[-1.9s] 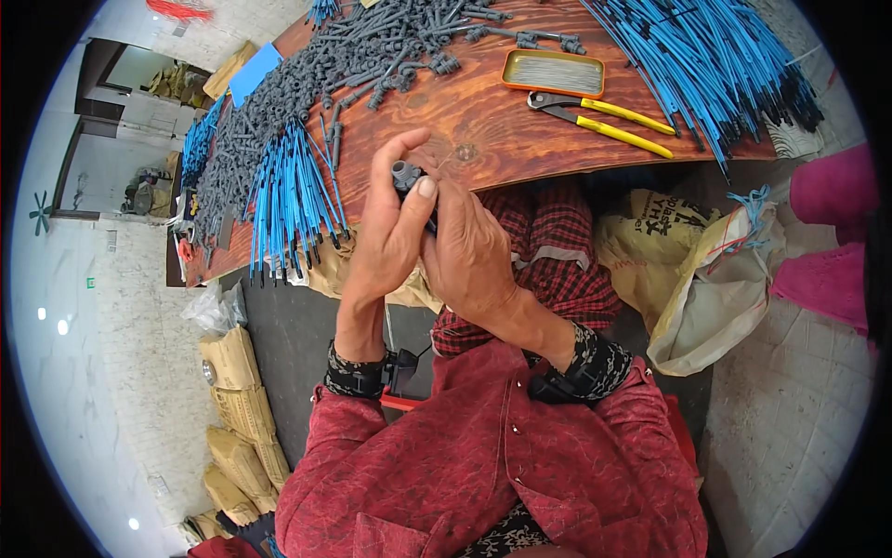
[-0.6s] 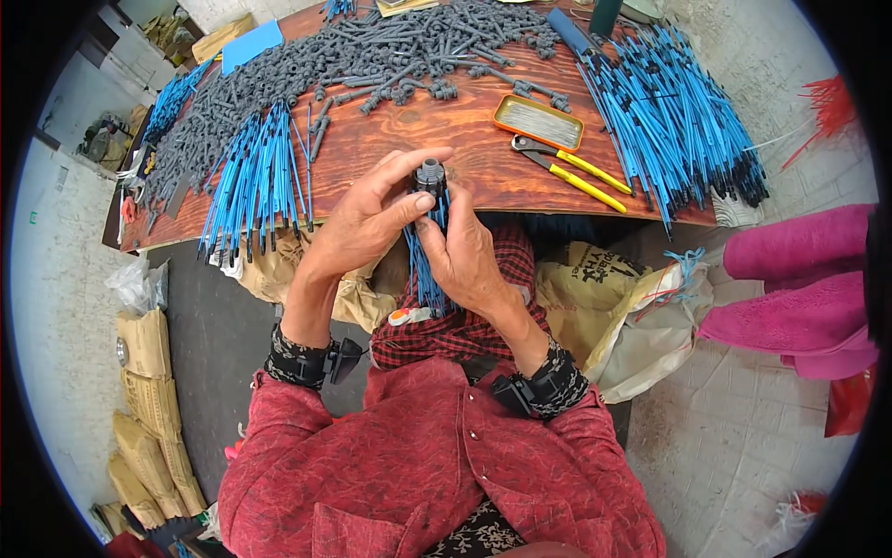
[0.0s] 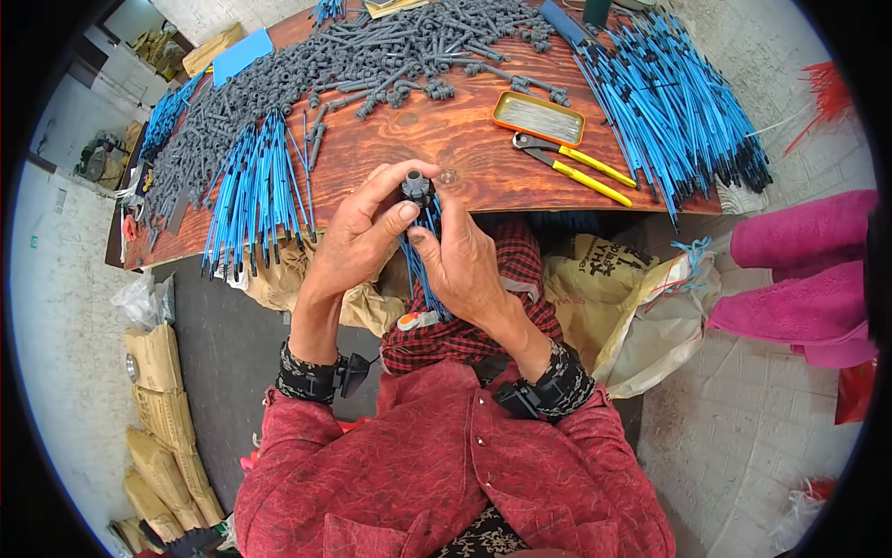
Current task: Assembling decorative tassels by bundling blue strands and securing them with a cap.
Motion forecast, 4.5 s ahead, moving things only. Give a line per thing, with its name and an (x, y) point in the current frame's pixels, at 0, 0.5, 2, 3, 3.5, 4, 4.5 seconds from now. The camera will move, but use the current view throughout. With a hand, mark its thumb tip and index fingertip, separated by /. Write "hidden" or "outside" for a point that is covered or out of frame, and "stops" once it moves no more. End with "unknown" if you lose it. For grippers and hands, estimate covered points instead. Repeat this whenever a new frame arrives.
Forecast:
bundle of blue ribs with gray cap: (420, 232) (414, 240) (435, 244) (456, 245) (447, 238) (440, 243) (440, 244)
left hand: (420, 208)/(428, 171) (401, 221)/(411, 177) (420, 221)/(417, 178) (452, 220)/(465, 180) (442, 205)/(457, 175) (440, 216)/(451, 181) (438, 216)/(441, 178)
right hand: (414, 231)/(435, 186) (421, 226)/(434, 203) (440, 225)/(444, 196) (478, 212)/(482, 192) (471, 208)/(474, 190) (466, 215)/(467, 195) (461, 212)/(459, 191)

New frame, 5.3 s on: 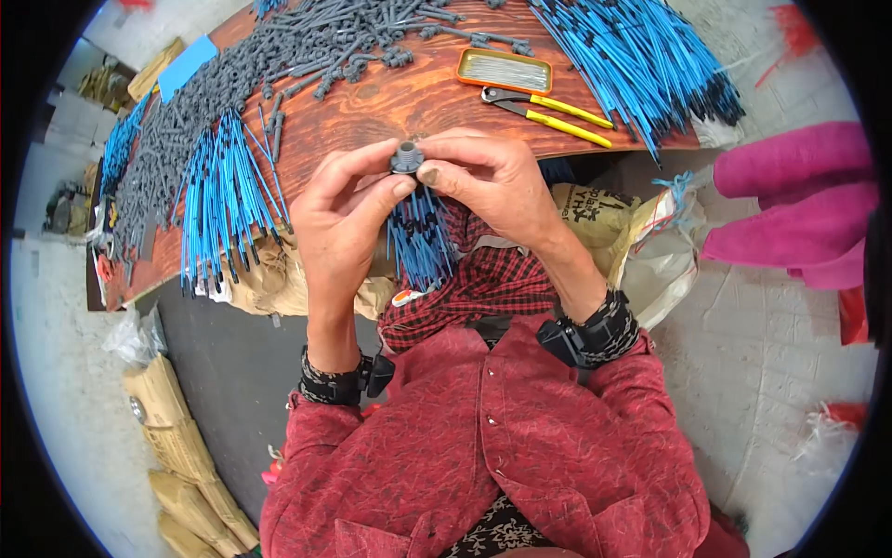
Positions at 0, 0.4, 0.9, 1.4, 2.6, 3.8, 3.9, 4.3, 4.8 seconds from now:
left hand: (409, 185)/(398, 148) (397, 197)/(380, 162) (389, 196)/(371, 164) (400, 191)/(386, 156) (401, 182)/(397, 147) (414, 177)/(383, 122) (416, 180)/(381, 123) (414, 182)/(405, 146) (413, 184)/(404, 150)
right hand: (428, 175)/(415, 154) (411, 180)/(400, 162) (406, 195)/(395, 166) (420, 197)/(412, 158) (425, 186)/(415, 150) (432, 190)/(425, 154) (435, 193)/(427, 156) (430, 190)/(426, 152) (418, 196)/(421, 153)

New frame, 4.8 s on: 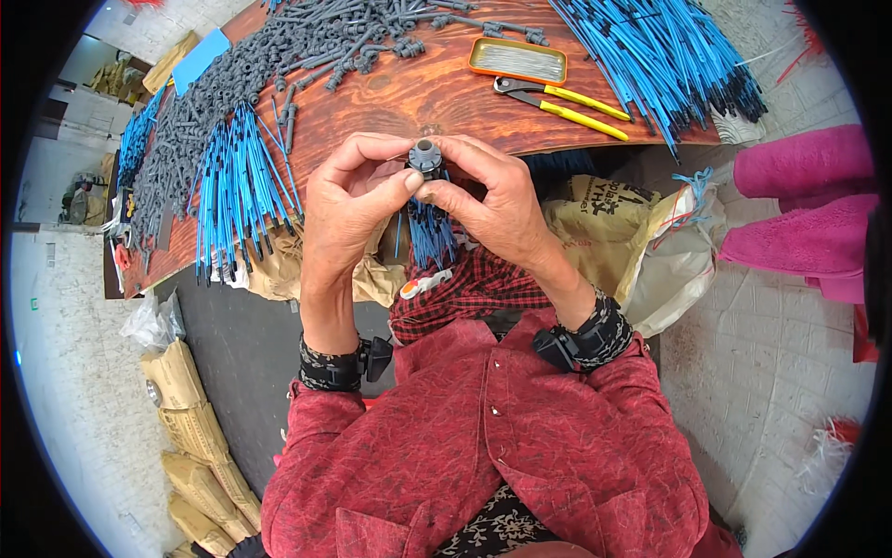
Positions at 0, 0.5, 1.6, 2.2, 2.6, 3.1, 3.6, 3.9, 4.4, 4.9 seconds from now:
bundle of blue ribs with gray cap: (429, 212) (435, 205) (436, 212) (416, 228) (428, 227) (429, 221) (427, 220) (424, 218) (423, 206) (419, 196)
left hand: (417, 179)/(408, 145) (420, 165)/(411, 137) (381, 192)/(422, 125) (377, 228)/(430, 171) (408, 223)/(442, 184) (403, 213)/(447, 172) (393, 217)/(432, 181) (385, 207)/(420, 171) (392, 182)/(418, 152) (388, 167)/(406, 141)
right hand: (423, 191)/(426, 146) (429, 179)/(429, 139) (430, 203)/(406, 161) (425, 225)/(390, 189) (431, 215)/(410, 193) (433, 210)/(388, 163) (430, 202)/(396, 183) (417, 191)/(384, 176) (445, 164)/(400, 155) (434, 218)/(448, 194)

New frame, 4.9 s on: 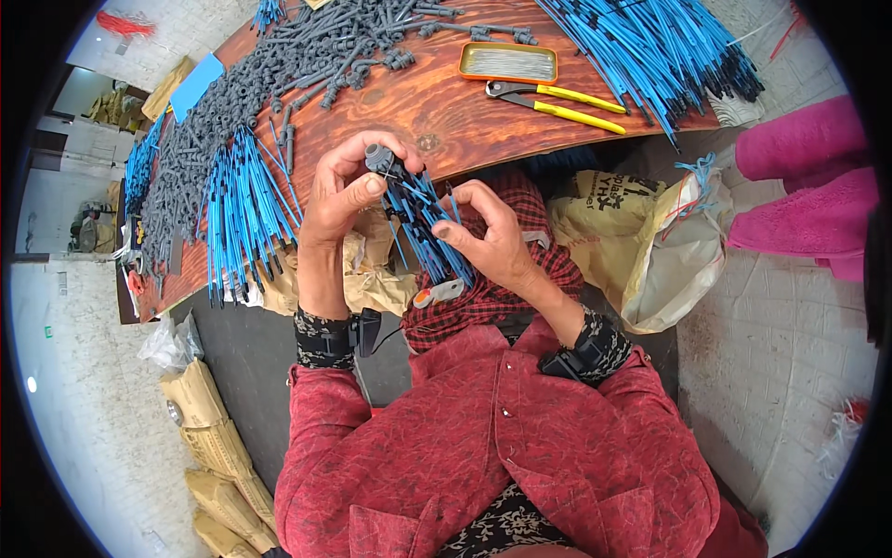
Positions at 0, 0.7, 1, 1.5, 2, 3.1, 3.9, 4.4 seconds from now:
bundle of blue ribs with gray cap: (418, 209) (404, 217) (400, 216) (412, 215) (406, 226) (424, 225) (414, 220) (408, 221)
yellow-handled pliers: (549, 100) (549, 100) (549, 100) (549, 100) (545, 97) (518, 226) (487, 222) (491, 223)
left hand: (383, 185)/(400, 156) (370, 206)/(390, 166) (363, 209)/(380, 171) (369, 206)/(385, 171) (363, 218)/(383, 182) (394, 210)/(414, 170) (382, 204)/(397, 166) (376, 205)/(392, 167)
right hand: (436, 229)/(449, 203) (427, 225)/(445, 210) (424, 229)/(443, 210) (427, 230)/(443, 193) (561, 116)/(575, 101) (502, 246)/(550, 259) (484, 252)/(525, 261) (477, 250)/(510, 269)

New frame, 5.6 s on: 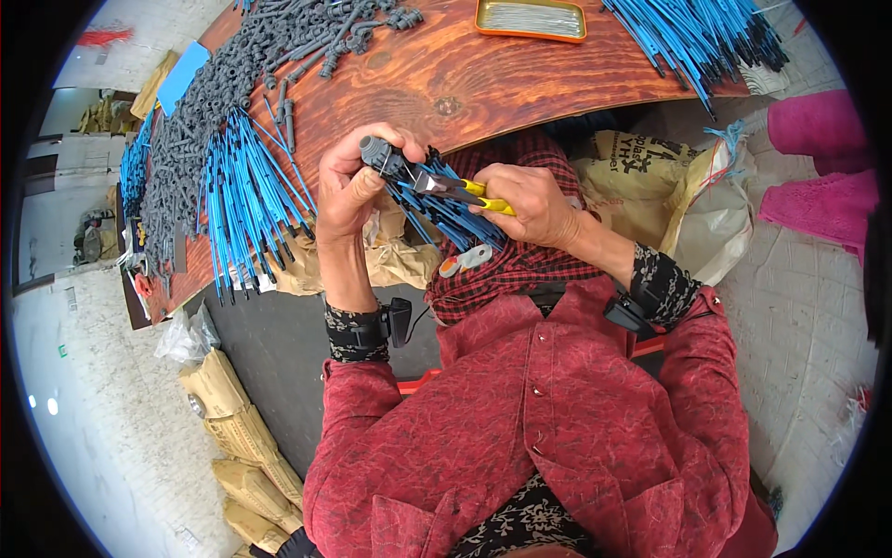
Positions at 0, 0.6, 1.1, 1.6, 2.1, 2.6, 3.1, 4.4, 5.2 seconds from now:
bundle of blue ribs with gray cap: (428, 199) (419, 198) (420, 196) (413, 198) (401, 190) (402, 168) (401, 160) (406, 170) (401, 170)
yellow-handled pliers: (478, 197) (514, 203) (575, 94) (565, 72) (574, 77) stops
left hand: (379, 182)/(401, 139) (363, 183)/(385, 142) (364, 184)/(384, 143) (356, 190)/(373, 147) (358, 181)/(372, 138) (368, 149)/(375, 112) (368, 136)/(367, 102) (375, 161)/(372, 115) (378, 167)/(370, 118)
right hand: (476, 215)/(491, 197) (513, 222)/(513, 202) (566, 112)/(587, 106) (554, 90)/(573, 73) (424, 199)/(434, 181) (409, 191)/(428, 176) (418, 194)/(433, 179) (431, 199)/(427, 186) (432, 200)/(420, 176)

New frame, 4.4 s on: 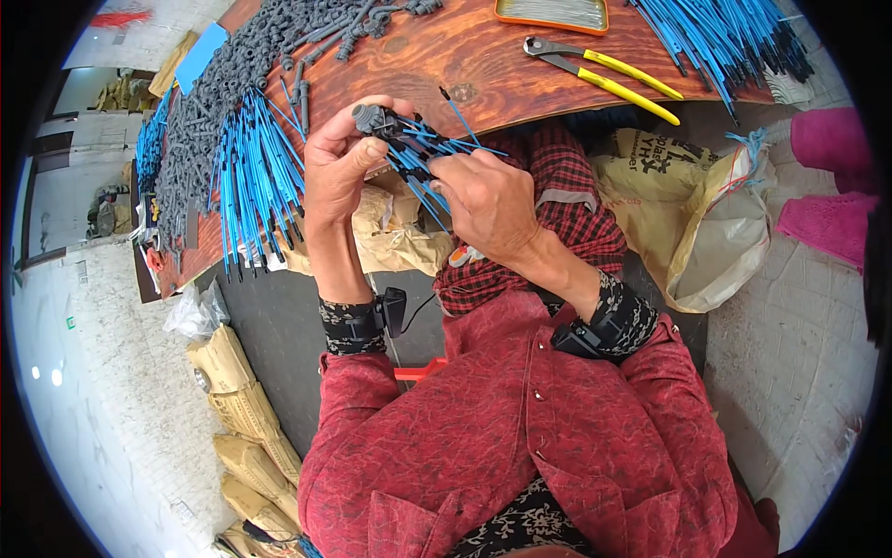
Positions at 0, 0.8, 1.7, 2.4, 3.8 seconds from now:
left hand: (385, 144)/(384, 98) (388, 150)/(383, 101) (372, 157)/(369, 114) (373, 167)/(374, 119) (378, 161)/(378, 115)
right hand: (442, 185)/(439, 172) (443, 186)/(432, 161) (453, 199)/(437, 170) (440, 174)/(454, 164) (423, 173)/(407, 142)

